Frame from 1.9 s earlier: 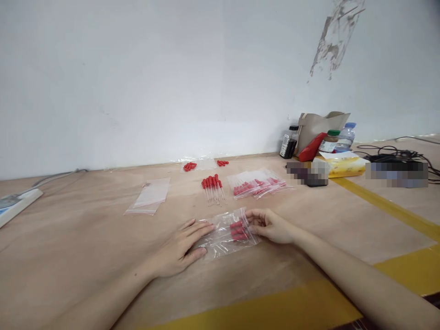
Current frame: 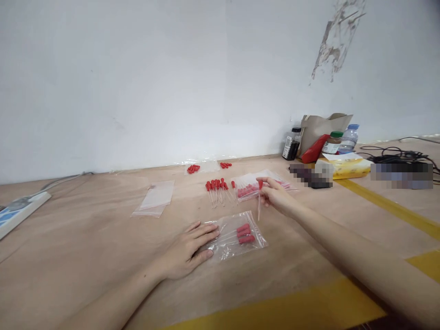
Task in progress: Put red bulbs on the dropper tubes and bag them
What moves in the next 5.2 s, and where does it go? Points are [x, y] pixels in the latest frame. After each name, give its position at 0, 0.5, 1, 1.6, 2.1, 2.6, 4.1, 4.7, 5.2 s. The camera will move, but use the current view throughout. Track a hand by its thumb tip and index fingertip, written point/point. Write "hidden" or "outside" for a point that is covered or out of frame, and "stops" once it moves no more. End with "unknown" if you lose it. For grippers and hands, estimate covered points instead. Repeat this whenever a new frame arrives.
dropper with red bulb: [260, 197] [264, 206] [261, 210] [237, 230] [236, 230] [236, 230] hidden hidden hidden
dropper with red bulb: [234, 192] [234, 192] [234, 192] [234, 192] [234, 192] [234, 184] [235, 227] [231, 227] [232, 226]
right hand: [260, 192]/[256, 179] [266, 204]/[273, 195] [263, 209]/[270, 202] [252, 226]/[249, 221] [242, 191]/[241, 190] [232, 178]/[232, 175] [247, 221]/[251, 219] [247, 224]/[247, 226] [245, 227]/[249, 226]

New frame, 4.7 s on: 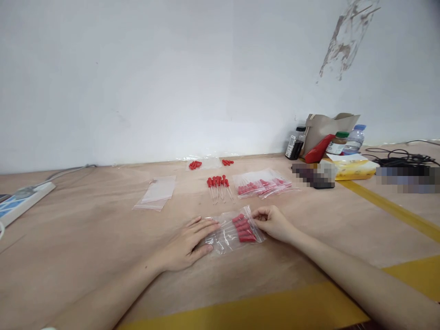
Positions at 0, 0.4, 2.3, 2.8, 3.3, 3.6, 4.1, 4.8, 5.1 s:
clear zip bag: [156, 193] [156, 193] [159, 192] [202, 232] [211, 230] [216, 231] [216, 231] [215, 230] [220, 227]
dropper with red bulb: hidden hidden hidden hidden hidden hidden hidden [239, 183] [259, 198]
left hand: [212, 247]/[223, 227] [211, 246]/[223, 229] [168, 202]/[170, 199] [200, 234]/[208, 224] [207, 249]/[217, 230] [202, 246]/[214, 231] [204, 246]/[215, 231] [200, 241]/[215, 227] [207, 238]/[219, 223]

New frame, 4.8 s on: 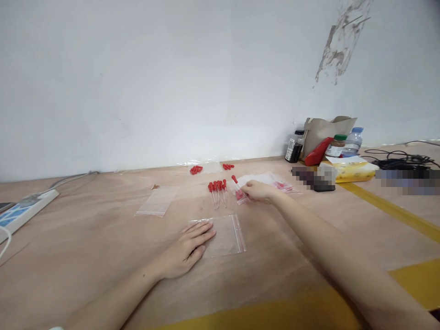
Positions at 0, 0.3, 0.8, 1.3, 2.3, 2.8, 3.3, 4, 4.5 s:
clear zip bag: [218, 236] [222, 232] [222, 231] [228, 231] [228, 231] [228, 231] hidden hidden [228, 231]
dropper with red bulb: [240, 187] [260, 202] [275, 202] [267, 204] [266, 204] [267, 205] [267, 206] [265, 207] [247, 227]
right hand: [239, 189]/[243, 196] [263, 207]/[259, 195] [274, 192]/[274, 195] [269, 198]/[278, 193] [267, 200]/[276, 194] [268, 200]/[277, 194] [268, 200]/[277, 196] [266, 202]/[273, 197] [255, 231]/[254, 225]

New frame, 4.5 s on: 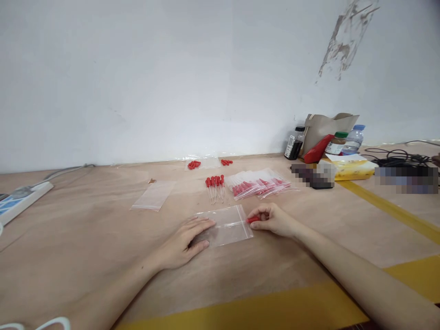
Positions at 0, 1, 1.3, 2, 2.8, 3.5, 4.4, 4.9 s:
dropper with red bulb: [243, 223] [232, 231] [230, 234] [225, 233] stops
dropper with red bulb: hidden hidden hidden hidden [244, 180] [254, 207] [227, 226] [226, 222]
left hand: [207, 243]/[217, 224] [207, 244]/[217, 234] [207, 245]/[217, 233] [200, 241]/[211, 230] [201, 240]/[211, 230] [202, 240]/[211, 222] [205, 240]/[216, 225] [204, 240]/[217, 232]
right hand: [251, 227]/[250, 221] [246, 227]/[238, 226] [245, 219]/[249, 230] [239, 191]/[240, 192] [244, 175]/[244, 165] [256, 202]/[260, 200] [247, 221]/[243, 212] [235, 190]/[232, 190]

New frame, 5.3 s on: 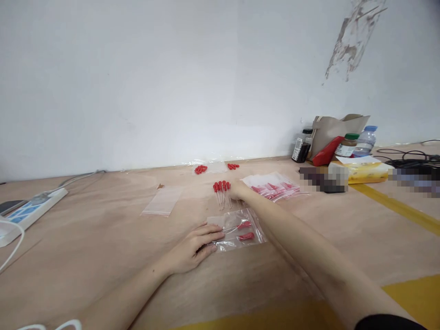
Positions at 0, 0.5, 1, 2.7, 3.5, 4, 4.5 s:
dropper with red bulb: hidden [281, 200] [266, 211] [239, 232] [239, 232] hidden hidden
dropper with red bulb: hidden [234, 192] [234, 192] hidden [274, 206] [259, 220] [241, 227]
right hand: [229, 192]/[226, 187] [278, 193]/[285, 181] [269, 202]/[271, 199] unknown

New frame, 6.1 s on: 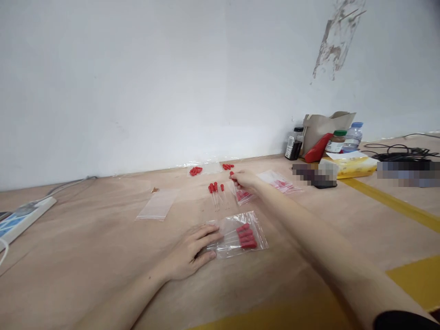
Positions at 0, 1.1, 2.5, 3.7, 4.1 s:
clear zip bag: [236, 234] [236, 235] [234, 232] [268, 187] [268, 187]
clear zip bag: [157, 204] [157, 204] [157, 204] [159, 203] [183, 228]
dropper with red bulb: hidden [262, 212] [232, 226] hidden hidden
left hand: [213, 253]/[224, 235] [213, 252]/[223, 236] [213, 251]/[225, 236] [165, 213]/[158, 207] [167, 256]/[178, 236]

